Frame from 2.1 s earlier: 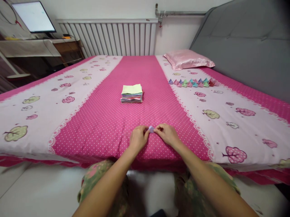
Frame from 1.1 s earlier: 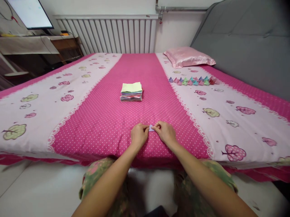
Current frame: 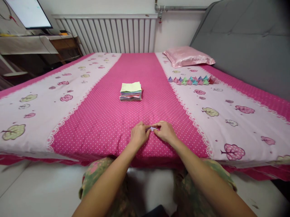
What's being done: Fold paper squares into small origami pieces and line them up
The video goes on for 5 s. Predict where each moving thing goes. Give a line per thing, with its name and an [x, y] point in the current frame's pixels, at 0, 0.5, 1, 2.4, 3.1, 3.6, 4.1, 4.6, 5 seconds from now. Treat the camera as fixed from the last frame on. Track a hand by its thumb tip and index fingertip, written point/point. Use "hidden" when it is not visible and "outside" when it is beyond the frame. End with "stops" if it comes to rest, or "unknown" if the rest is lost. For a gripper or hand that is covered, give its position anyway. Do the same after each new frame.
left hand: [150, 129]/[151, 126] [149, 129]/[151, 126] [145, 130]/[151, 127] [152, 128]/[152, 129] [153, 128]/[152, 133] [149, 122]/[149, 128] [149, 123]/[150, 128] [156, 130]/[157, 127] [155, 128]/[157, 126]
right hand: [155, 129]/[151, 126] [161, 130]/[151, 126] [160, 132]/[151, 127] [152, 124]/[152, 125] [154, 122]/[154, 124] [153, 125]/[150, 120] [153, 126]/[149, 121] stops

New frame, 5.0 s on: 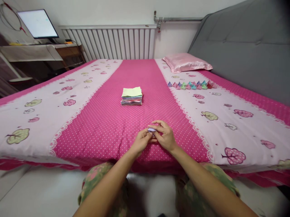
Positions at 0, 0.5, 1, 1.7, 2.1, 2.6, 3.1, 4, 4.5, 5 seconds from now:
lavender origami paper boat: [152, 131] [150, 129] [151, 129] [153, 132] [152, 128] [157, 122] [165, 88] [158, 97] stops
left hand: [156, 132]/[157, 130] [152, 131]/[154, 128] [157, 133]/[158, 132] [159, 135]/[158, 138] [157, 132]/[157, 136] [160, 124]/[157, 131] [164, 84]/[163, 89] [159, 97]/[158, 98] [157, 93]/[156, 95] [156, 93]/[156, 97]
right hand: [154, 130]/[148, 126] [152, 131]/[148, 122] [153, 129]/[151, 130] [154, 127]/[151, 131] [155, 127]/[152, 129] [160, 119]/[157, 123] [167, 85]/[164, 88] [159, 98]/[159, 97] stops

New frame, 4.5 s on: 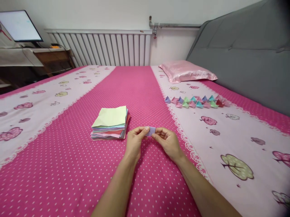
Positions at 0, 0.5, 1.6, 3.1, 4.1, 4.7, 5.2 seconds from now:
left hand: [149, 128]/[149, 129] [148, 127]/[148, 133] [152, 135]/[152, 133] [151, 136]/[152, 135] [150, 138]/[152, 138] [146, 136]/[148, 136] [141, 134]/[144, 134]
right hand: [152, 135]/[152, 133] [152, 136]/[153, 131] [155, 134]/[153, 132] [154, 135]/[151, 135] [155, 136]/[153, 138] [157, 134]/[156, 134] [159, 135]/[158, 134]

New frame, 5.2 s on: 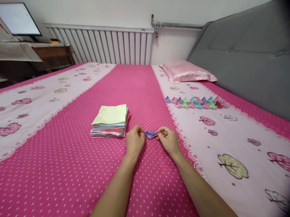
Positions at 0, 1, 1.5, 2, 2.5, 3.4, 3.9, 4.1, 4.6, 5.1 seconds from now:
lavender origami paper boat: [151, 134] [150, 134] [151, 134] [151, 135] [155, 140] [152, 141] [153, 141] stops
left hand: [141, 133]/[143, 133] [146, 137]/[147, 134] [148, 136]/[148, 136] [148, 135]/[149, 135] [151, 140]/[153, 140] [147, 138]/[147, 140] [148, 137]/[149, 140] [149, 138]/[149, 139] [150, 139]/[150, 140] [151, 139]/[152, 142]
right hand: [159, 133]/[157, 132] [156, 140]/[149, 136] [157, 140]/[149, 137] [154, 135]/[153, 137] [157, 139]/[155, 139] [154, 140]/[153, 141] [154, 139]/[154, 142] [154, 140]/[154, 142] [158, 140]/[160, 142] [159, 141]/[160, 142]

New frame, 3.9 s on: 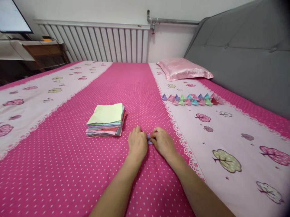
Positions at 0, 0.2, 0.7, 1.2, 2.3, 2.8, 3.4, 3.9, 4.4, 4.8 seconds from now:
left hand: [145, 136]/[145, 138] [146, 136]/[146, 138] [146, 138]/[147, 139] [148, 138]/[148, 140] [145, 137]/[145, 138] [147, 138]/[149, 136] [139, 133]/[144, 131] [141, 136]/[146, 133] [147, 137]/[149, 136] [148, 138]/[150, 136]
right hand: [151, 138]/[150, 140] [151, 138]/[150, 140] [155, 139]/[156, 140] [155, 139]/[156, 140] [156, 138]/[157, 140] [154, 139]/[155, 138] [158, 136]/[153, 132] [150, 138]/[148, 136] [150, 138]/[149, 137] [152, 138]/[151, 137]

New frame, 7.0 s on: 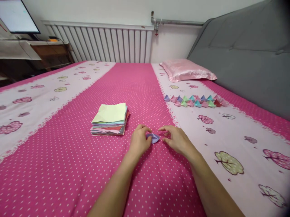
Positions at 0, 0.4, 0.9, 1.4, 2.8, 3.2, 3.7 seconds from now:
lavender origami paper boat: [154, 138] [153, 137] [163, 118] [170, 102] [172, 105] stops
left hand: [149, 136]/[152, 133] [145, 127]/[143, 124] [146, 127]/[143, 124] [145, 127]/[143, 125] [142, 168]/[145, 160] outside/[106, 206] outside/[39, 189]
right hand: [163, 138]/[158, 130] [160, 138]/[157, 137] [169, 122]/[166, 121] [176, 104]/[174, 104] [242, 195]/[244, 179] [257, 215]/[263, 197] outside/[265, 199]

